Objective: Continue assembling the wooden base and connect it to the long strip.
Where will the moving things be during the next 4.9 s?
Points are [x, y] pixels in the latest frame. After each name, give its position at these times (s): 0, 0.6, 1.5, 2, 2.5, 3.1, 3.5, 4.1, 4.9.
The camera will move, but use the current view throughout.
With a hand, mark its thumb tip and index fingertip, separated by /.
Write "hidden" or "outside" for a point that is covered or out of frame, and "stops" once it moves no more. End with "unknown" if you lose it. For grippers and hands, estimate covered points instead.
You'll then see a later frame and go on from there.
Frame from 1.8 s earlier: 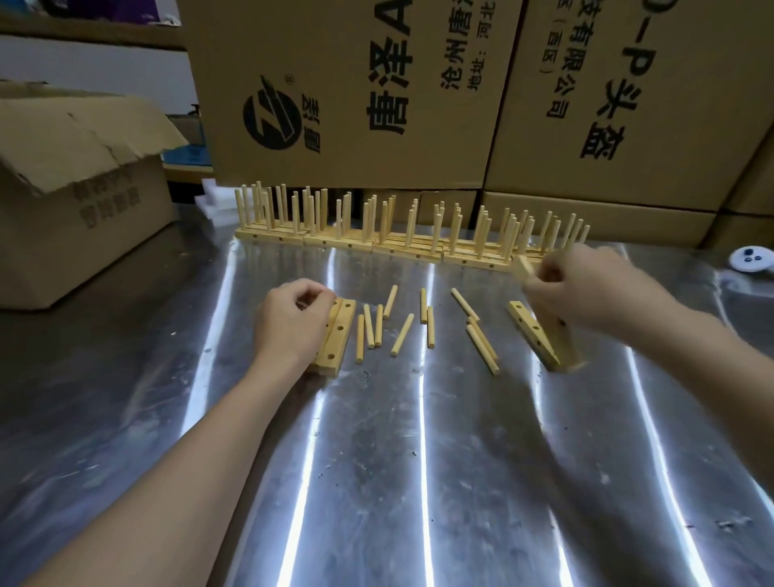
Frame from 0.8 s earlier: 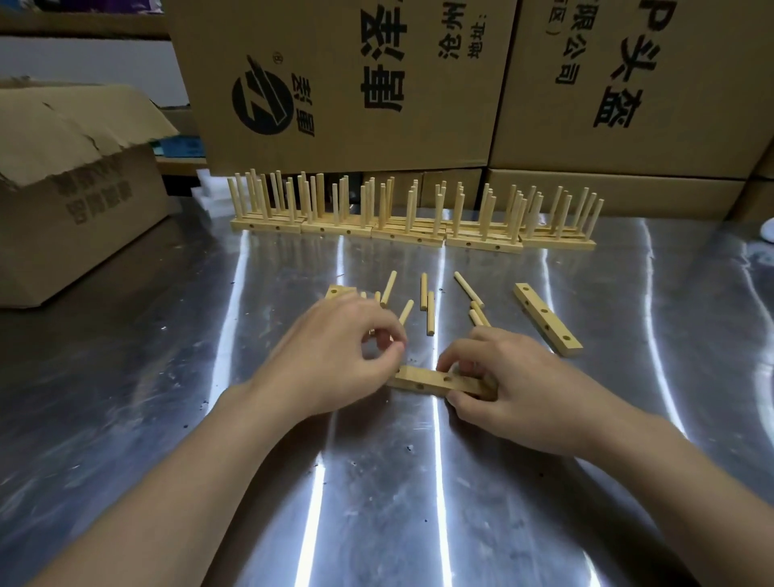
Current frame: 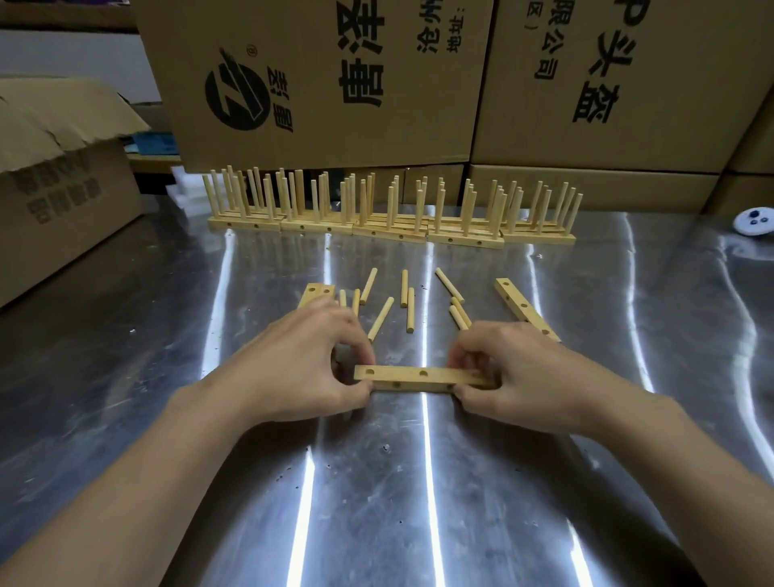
wooden dowel: [463, 312] [463, 312] [468, 283] [391, 300] [395, 330] [434, 320] [429, 341] [430, 344] [422, 343]
wooden dowel: [458, 320] [466, 331] [427, 339] stops
left hand: [378, 385]/[372, 374] [301, 296]/[308, 313] [322, 290]/[331, 309] [395, 293]/[406, 295] [404, 323]/[416, 323] [397, 394]/[395, 376] [393, 395]/[389, 378] [393, 394]/[390, 380] [392, 394]/[384, 377]
right hand: [456, 390]/[454, 377] [477, 326]/[492, 351] [487, 305]/[495, 317] [410, 340]/[413, 347] [420, 322]/[407, 323] [439, 302]/[430, 301] [432, 318]/[422, 316] [438, 327]/[425, 325] [419, 268]/[437, 321]

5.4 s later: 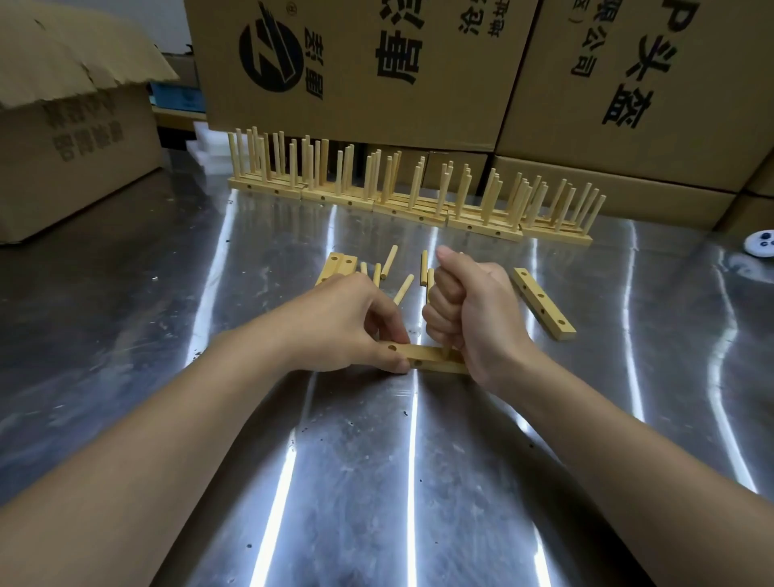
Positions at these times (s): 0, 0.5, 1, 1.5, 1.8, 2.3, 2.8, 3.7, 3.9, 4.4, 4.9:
wooden dowel: [460, 313] [459, 314] [459, 314] [447, 344] [456, 341] hidden hidden [457, 313] [456, 312] hidden hidden
right hand: [439, 251]/[473, 300] [442, 268]/[471, 306] [446, 261]/[470, 307] [431, 238]/[450, 289] [451, 283]/[493, 289] [415, 290]/[451, 299] [423, 288]/[462, 299] [504, 215]/[433, 270] [469, 252]/[441, 291] [446, 268]/[466, 304] [447, 274]/[466, 306]

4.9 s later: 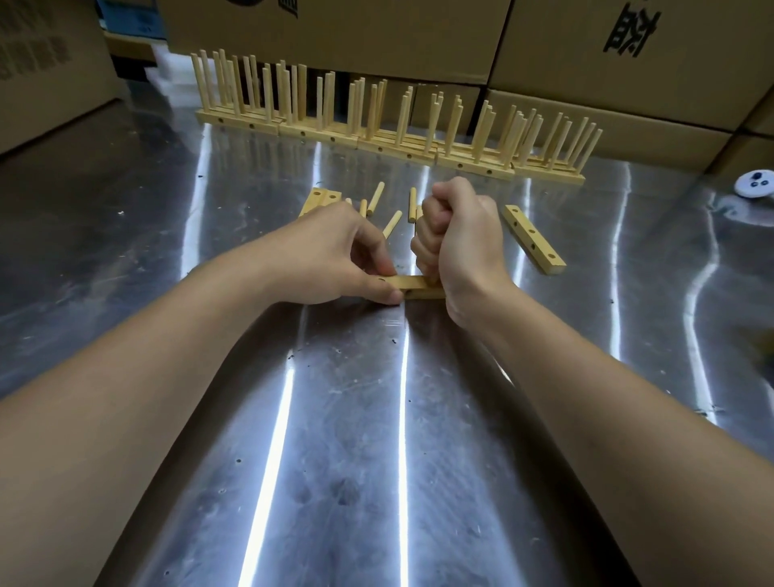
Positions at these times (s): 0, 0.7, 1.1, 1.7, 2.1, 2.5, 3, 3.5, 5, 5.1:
wooden dowel: hidden [452, 235] hidden hidden hidden [448, 241] [437, 266] hidden hidden hidden
right hand: [436, 200]/[456, 230] [446, 192]/[457, 228] [446, 175]/[453, 225] [442, 203]/[458, 226] [440, 207]/[451, 228] [506, 137]/[445, 201] [416, 206]/[460, 218] [421, 204]/[456, 209] [436, 198]/[450, 222] [433, 195]/[451, 223]

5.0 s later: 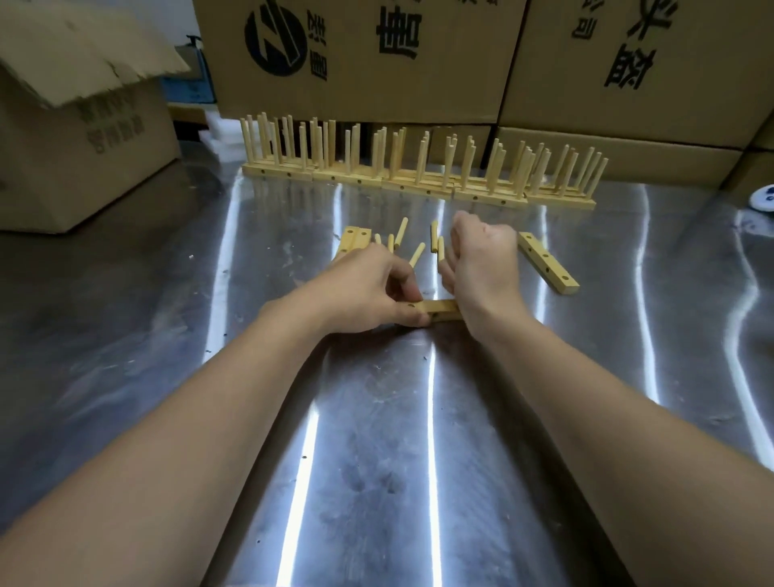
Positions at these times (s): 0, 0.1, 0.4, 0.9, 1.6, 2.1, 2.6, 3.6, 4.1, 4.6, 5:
wooden dowel: [391, 243] [391, 243] [391, 243] [391, 243] [396, 234] [394, 190] [415, 155] [528, 258] [521, 261] [518, 260] hidden
left hand: [430, 320]/[414, 310] [429, 321]/[415, 309] [378, 232]/[379, 246] [359, 238]/[363, 243] [358, 236]/[361, 243] [390, 203]/[400, 215] [402, 189]/[400, 177] [459, 299]/[446, 296] stops
right hand: [456, 232]/[469, 253] [454, 230]/[470, 254] [514, 165]/[464, 236] [402, 221]/[397, 212] [391, 269]/[385, 224] [391, 254]/[382, 151] [419, 205]/[412, 186] [518, 263]/[515, 269] [509, 269]/[506, 274] [509, 212]/[502, 245] [488, 216]/[519, 260]

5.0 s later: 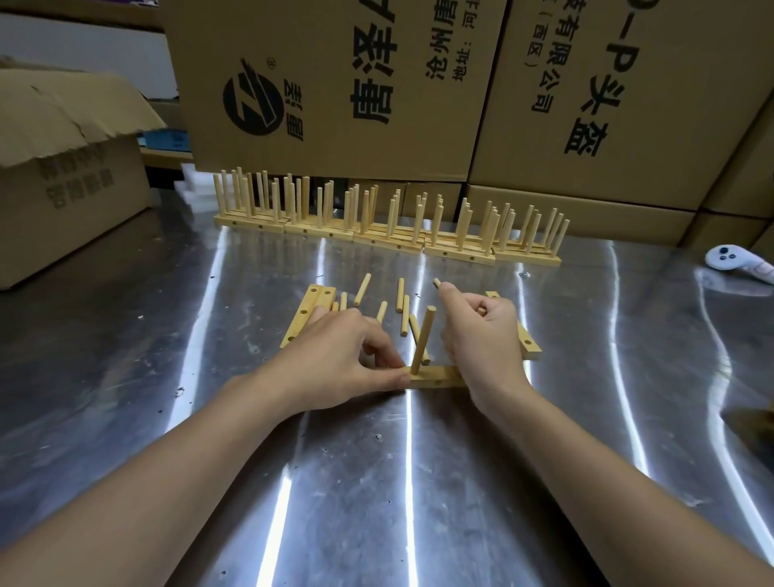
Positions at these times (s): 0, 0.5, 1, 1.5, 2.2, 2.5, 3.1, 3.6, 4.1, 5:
left hand: [416, 372]/[401, 368] [418, 371]/[401, 368] [414, 374]/[401, 367] [413, 376]/[400, 371] [416, 374]/[400, 371] [414, 375]/[401, 369] [413, 378]/[400, 371] [423, 355]/[416, 349] [435, 300]/[440, 329] [429, 305]/[420, 328]
right hand: [445, 285]/[474, 333] [449, 284]/[465, 335] [454, 300]/[467, 330] [455, 297]/[471, 329] [446, 272]/[485, 311] [446, 301]/[484, 315] [445, 309]/[478, 321] [451, 309]/[486, 321] [476, 302]/[470, 325] [473, 318]/[488, 336]

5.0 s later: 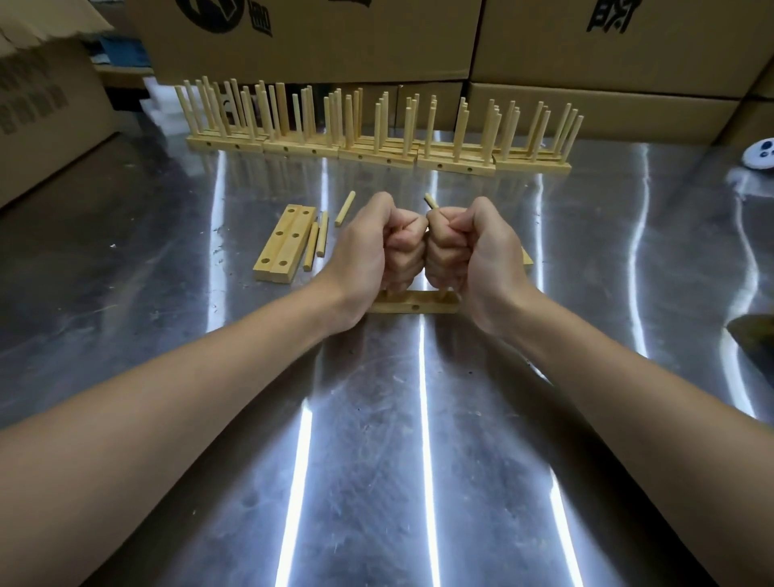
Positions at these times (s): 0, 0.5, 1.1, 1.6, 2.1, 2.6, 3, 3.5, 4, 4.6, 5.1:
wooden base bar with holes: [399, 303] [401, 303] [406, 301] [406, 292] [390, 292] [405, 280] [409, 281] [344, 196] [241, 263] [259, 302] [278, 312]
wooden dowel: [394, 254] [394, 254] [394, 254] [394, 254] [394, 254] [410, 241] [419, 247] [345, 152] [220, 229] [254, 271] [274, 281]
wooden dowel: hidden hidden hidden hidden hidden [462, 236] [464, 236] hidden hidden hidden [203, 285]
left hand: [402, 215]/[390, 240] [395, 212]/[390, 242] [405, 218]/[398, 244] [409, 218]/[401, 258] [340, 246]/[339, 193] [333, 242]/[343, 187] [427, 243]/[444, 234] [374, 134]/[362, 130] [244, 192]/[218, 207] [275, 251]/[260, 246] [240, 328]/[245, 305]
right hand: [450, 227]/[465, 246] [452, 229]/[467, 252] [449, 234]/[466, 255] [446, 243]/[466, 257] [450, 244]/[459, 266] [465, 226]/[456, 235] [473, 217]/[472, 199] [437, 261]/[424, 253] [358, 264]/[344, 239] [344, 251]/[316, 238] [363, 253]/[346, 256]

